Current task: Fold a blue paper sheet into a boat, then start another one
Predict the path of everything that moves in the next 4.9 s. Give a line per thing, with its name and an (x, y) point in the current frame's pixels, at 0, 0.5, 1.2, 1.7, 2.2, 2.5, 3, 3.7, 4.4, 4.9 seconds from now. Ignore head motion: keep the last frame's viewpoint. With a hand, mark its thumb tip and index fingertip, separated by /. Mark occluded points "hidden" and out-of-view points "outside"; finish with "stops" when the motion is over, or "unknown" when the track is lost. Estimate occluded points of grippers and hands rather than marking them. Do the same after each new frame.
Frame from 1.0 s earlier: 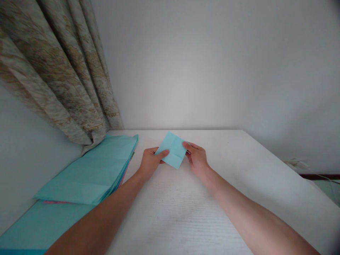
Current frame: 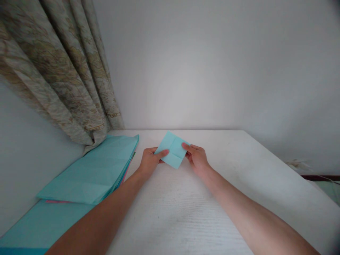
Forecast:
small folded light-blue paper square: (173, 149) (171, 152) (174, 163) (174, 172) (174, 173) (172, 166) (177, 159) (170, 145) (172, 143) (170, 147)
left hand: (169, 150)/(170, 151) (170, 152)/(169, 155) (171, 153)/(167, 164) (173, 157)/(167, 165) (172, 157)/(167, 165) (169, 151)/(163, 161) (175, 164)/(171, 167) (168, 150)/(166, 155) (168, 148)/(168, 155) (171, 155)/(170, 152)
right hand: (182, 144)/(183, 147) (183, 144)/(183, 147) (179, 149)/(180, 153) (176, 152)/(175, 156) (175, 153)/(175, 155) (175, 152)/(175, 156) (184, 144)/(184, 147) (176, 150)/(175, 153) (179, 146)/(179, 153) (178, 148)/(178, 145)

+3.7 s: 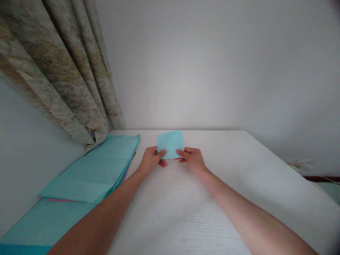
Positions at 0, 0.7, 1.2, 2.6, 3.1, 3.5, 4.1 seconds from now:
small folded light-blue paper square: (171, 145) (172, 143) (171, 147) (170, 143) (171, 143) (174, 139) (177, 138)
left hand: (169, 150)/(167, 154) (169, 148)/(169, 154) (172, 154)/(171, 152) (166, 151)/(169, 149) (166, 154)/(171, 148) (169, 150)/(173, 147) (167, 146)/(169, 149)
right hand: (177, 150)/(176, 153) (180, 146)/(180, 152) (179, 148)/(179, 145) (174, 152)/(172, 150) (172, 157)/(171, 150) (180, 147)/(178, 144) (183, 145)/(182, 143)

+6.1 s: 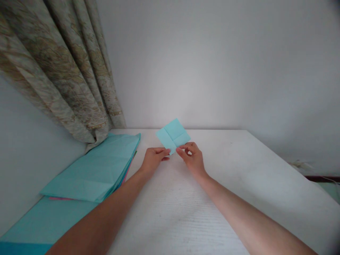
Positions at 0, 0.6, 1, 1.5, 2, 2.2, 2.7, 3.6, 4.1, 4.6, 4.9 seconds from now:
small folded light-blue paper square: (173, 136) (174, 138) (175, 139) (174, 139) (174, 138) (174, 138) (171, 135) (174, 137) (172, 138) (170, 142) (170, 145)
left hand: (172, 150)/(172, 152) (174, 153)/(174, 153) (174, 153)/(175, 154) (175, 153)/(176, 153) (173, 151)/(173, 155) (174, 151)/(173, 155) (170, 148)/(171, 150) (168, 146)/(170, 148) (158, 140)/(159, 141) (164, 143)/(156, 142) (154, 139)/(153, 141)
right hand: (178, 149)/(178, 149) (178, 150)/(179, 152) (178, 150)/(179, 151) (177, 150)/(179, 151) (177, 151)/(178, 151) (177, 151)/(178, 152) (172, 153)/(173, 155) (172, 154)/(174, 158) (172, 155)/(175, 160) (173, 154)/(174, 152) (176, 152)/(177, 156)

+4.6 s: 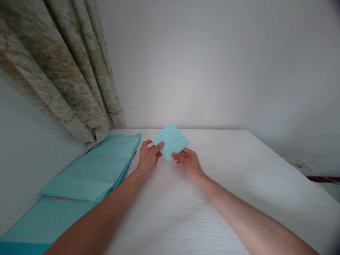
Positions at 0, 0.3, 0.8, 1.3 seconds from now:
small folded light-blue paper square: (171, 142) (171, 145) (169, 157) (175, 157)
left hand: (164, 143)/(156, 142) (154, 139)/(153, 141) (156, 144)/(157, 140) (173, 160)/(176, 150)
right hand: (173, 153)/(174, 152) (177, 152)/(177, 155) (182, 153)/(185, 156) (180, 162)/(176, 152)

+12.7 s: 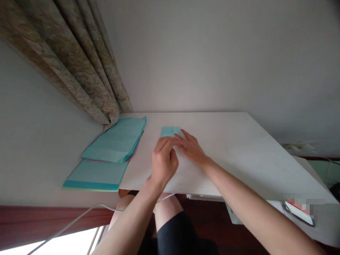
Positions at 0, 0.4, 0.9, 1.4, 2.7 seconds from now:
small folded light-blue paper square: (171, 135) (177, 130) (177, 137) (178, 131) (177, 134)
left hand: (173, 144)/(178, 141) (177, 133)/(178, 127) (178, 137)/(180, 132) (173, 128)/(172, 128) (177, 127)/(176, 128)
right hand: (179, 142)/(176, 134) (181, 136)/(178, 132) (184, 135)/(182, 128) (183, 130)/(187, 124) (184, 127)/(183, 124)

